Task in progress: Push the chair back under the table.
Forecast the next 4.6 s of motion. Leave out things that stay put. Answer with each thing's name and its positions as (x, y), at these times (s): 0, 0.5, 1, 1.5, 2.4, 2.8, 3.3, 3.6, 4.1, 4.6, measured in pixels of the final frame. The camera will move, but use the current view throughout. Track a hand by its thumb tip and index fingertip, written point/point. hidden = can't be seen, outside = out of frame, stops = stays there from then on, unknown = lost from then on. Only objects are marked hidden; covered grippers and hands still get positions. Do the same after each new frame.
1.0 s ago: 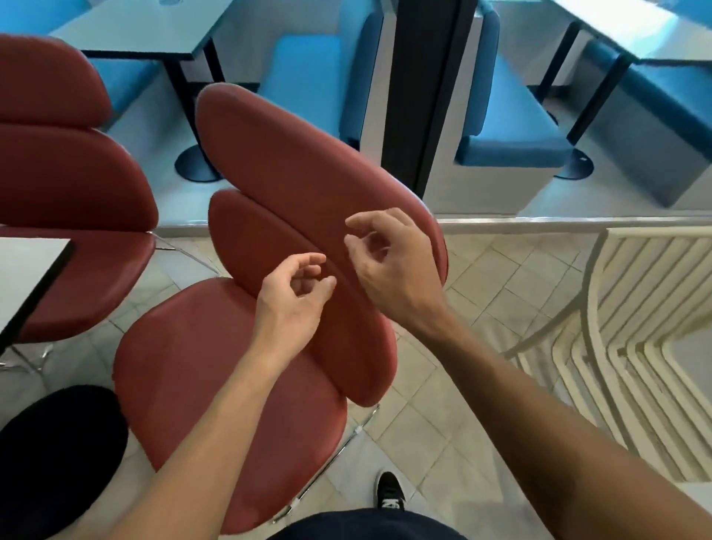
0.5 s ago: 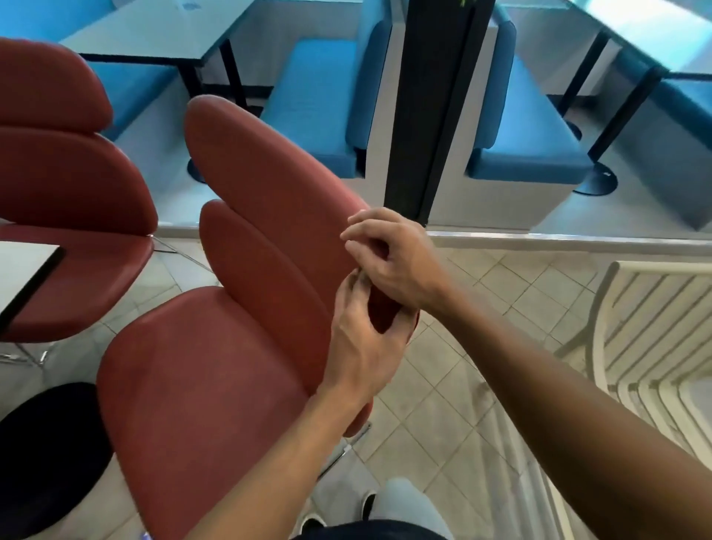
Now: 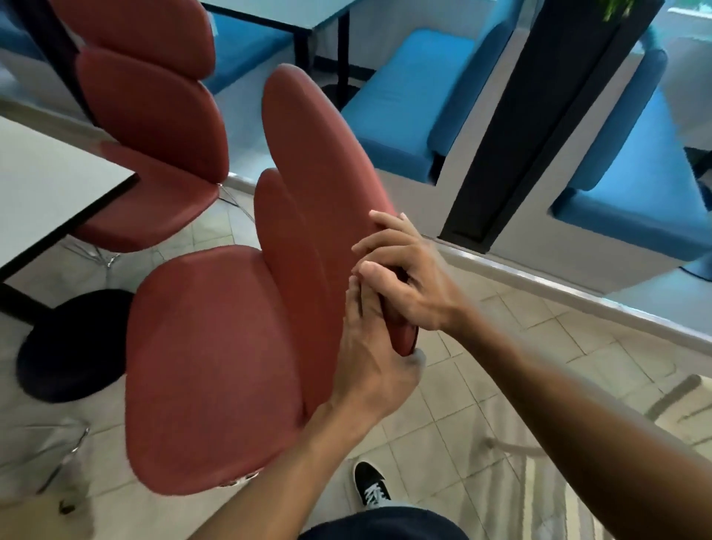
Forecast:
red padded chair with chrome legs: (278, 306) (245, 324) (209, 364) (204, 346) (102, 483) (113, 474) (111, 446) (70, 460) (34, 453) (18, 442)
left hand: (417, 351)/(371, 271) (343, 423)/(327, 337) (295, 435)/(264, 346) (309, 345)/(278, 304) outside outside outside outside outside outside
right hand: (362, 258)/(350, 273) (286, 315)/(293, 342) (253, 341)/(253, 347) (243, 275)/(267, 301) outside/(66, 493) outside/(27, 533) (90, 346)/(159, 360) (41, 369)/(117, 378) outside/(75, 373) outside/(49, 367)

